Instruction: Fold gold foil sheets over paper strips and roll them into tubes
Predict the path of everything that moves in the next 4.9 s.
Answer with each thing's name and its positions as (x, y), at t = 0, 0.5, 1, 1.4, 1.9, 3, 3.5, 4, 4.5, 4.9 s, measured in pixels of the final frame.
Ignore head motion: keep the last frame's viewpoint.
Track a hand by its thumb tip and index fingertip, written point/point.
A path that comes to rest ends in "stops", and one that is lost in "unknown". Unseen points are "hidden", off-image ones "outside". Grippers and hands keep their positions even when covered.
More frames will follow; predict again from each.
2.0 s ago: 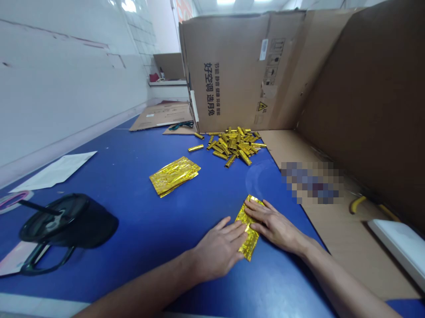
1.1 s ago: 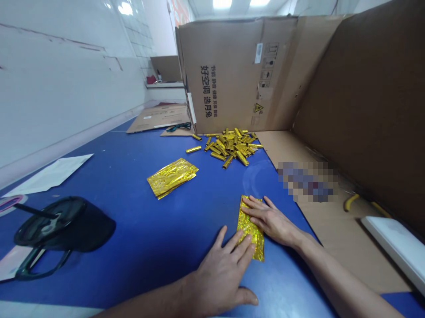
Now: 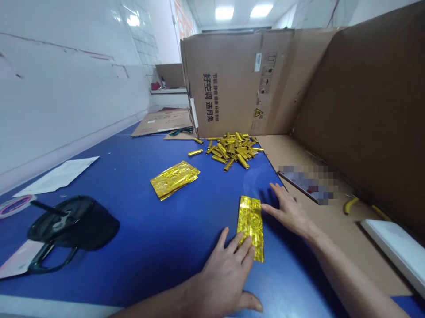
left hand: (271, 316)/(258, 249) (265, 311)/(261, 243) (266, 309)/(257, 248) (256, 306)/(250, 247) (264, 280)/(261, 239) outside/(270, 249) outside/(271, 253) (264, 293)/(271, 254) (263, 268)/(259, 222) (271, 294)/(264, 232)
right hand: (262, 205)/(269, 185) (232, 237)/(222, 219) (238, 194)/(231, 189) (235, 203)/(234, 190) (236, 203)/(234, 190) unknown

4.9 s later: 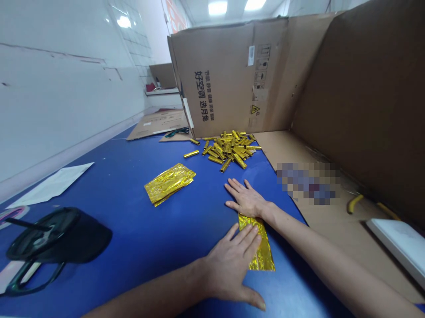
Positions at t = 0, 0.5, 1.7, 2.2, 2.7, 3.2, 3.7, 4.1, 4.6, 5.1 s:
left hand: (270, 310)/(263, 238) outside/(267, 254) (268, 298)/(264, 263) outside/(269, 263) outside/(273, 268) (254, 261)/(269, 268) (247, 249)/(262, 262) (245, 235)/(254, 230) (252, 268)/(257, 241) (266, 295)/(260, 238)

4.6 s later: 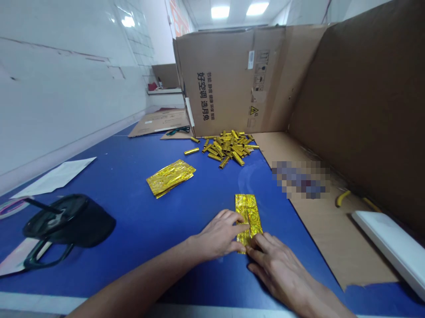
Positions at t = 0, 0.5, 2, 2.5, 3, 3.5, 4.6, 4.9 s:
left hand: (247, 252)/(252, 229) (258, 273)/(254, 226) (247, 242)/(254, 233) (241, 247)/(253, 225) (242, 234)/(245, 232) (242, 228)/(240, 230) (241, 224)/(240, 225) (240, 223)/(241, 221)
right hand: (253, 264)/(245, 257) (254, 260)/(249, 262) (260, 251)/(254, 248) (263, 238)/(254, 239) (258, 225)/(261, 234) (257, 223)/(260, 232) (267, 230)/(266, 231) (263, 223)/(260, 226)

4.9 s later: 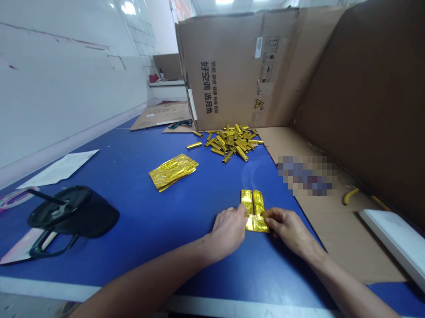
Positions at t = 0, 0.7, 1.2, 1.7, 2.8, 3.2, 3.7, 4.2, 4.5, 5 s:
gold foil sheet: (254, 211) (254, 211) (254, 211) (254, 210) (256, 211) (262, 223) (261, 224) (245, 211) (245, 216) (246, 225)
left hand: (244, 219)/(244, 216) (243, 221)/(247, 220) (244, 222)/(256, 217) (246, 223)/(255, 218) (253, 254)/(252, 222) (241, 229)/(248, 214) (240, 227)/(247, 211) (233, 206)/(243, 196) (234, 204)/(237, 205) (234, 207)/(238, 204)
right hand: (267, 219)/(263, 222) (268, 219)/(265, 221) (267, 219)/(264, 222) (257, 262)/(250, 233) (252, 272)/(247, 238) (227, 311)/(225, 253) (241, 293)/(229, 250) (249, 223)/(242, 217) (242, 236)/(240, 223) (248, 218)/(239, 208)

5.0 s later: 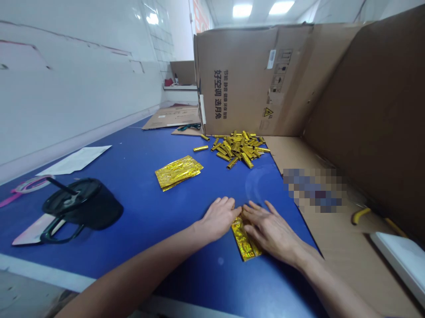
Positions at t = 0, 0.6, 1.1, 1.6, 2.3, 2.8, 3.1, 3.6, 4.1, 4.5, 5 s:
left hand: (235, 214)/(239, 212) (237, 227)/(236, 217) (238, 225)/(240, 213) (234, 221)/(239, 219) (243, 230)/(236, 227) (235, 236)/(239, 216) (234, 237)/(238, 218) (233, 238)/(236, 220) (234, 232)/(238, 217) (239, 234)/(237, 213) (233, 256)/(237, 209)
right hand: (248, 227)/(240, 216) (248, 233)/(245, 225) (252, 227)/(247, 225) (251, 228)/(247, 224) (251, 238)/(244, 223) (244, 246)/(243, 222) (245, 245)/(243, 221) (248, 247)/(244, 220) (252, 250)/(247, 217) (251, 253)/(246, 219) (261, 261)/(248, 218)

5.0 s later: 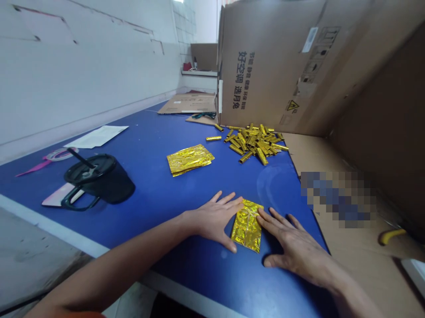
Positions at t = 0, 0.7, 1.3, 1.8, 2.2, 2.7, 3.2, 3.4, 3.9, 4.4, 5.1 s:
gold foil sheet: (248, 225) (249, 216) (249, 216) (250, 217) (250, 217) (254, 223) (253, 223) (253, 223) (252, 223) (259, 226) (258, 226)
left hand: (236, 252)/(246, 205) (242, 215)/(245, 208) (242, 217)/(244, 208) (240, 219)/(245, 207) (241, 222)/(244, 210) (248, 239)/(254, 225) (250, 239)/(252, 233) (251, 245)/(254, 231) (240, 282)/(251, 232) (283, 304)/(262, 234) (281, 304)/(263, 235)
right hand: (265, 261)/(257, 216) (263, 231)/(258, 223) (262, 226)/(260, 227) (263, 225)/(260, 225) (263, 223)/(259, 212) (266, 220)/(262, 206) (266, 220)/(259, 204) (266, 221)/(256, 211) (266, 221)/(256, 211) (270, 209)/(276, 190) (255, 201)/(261, 187)

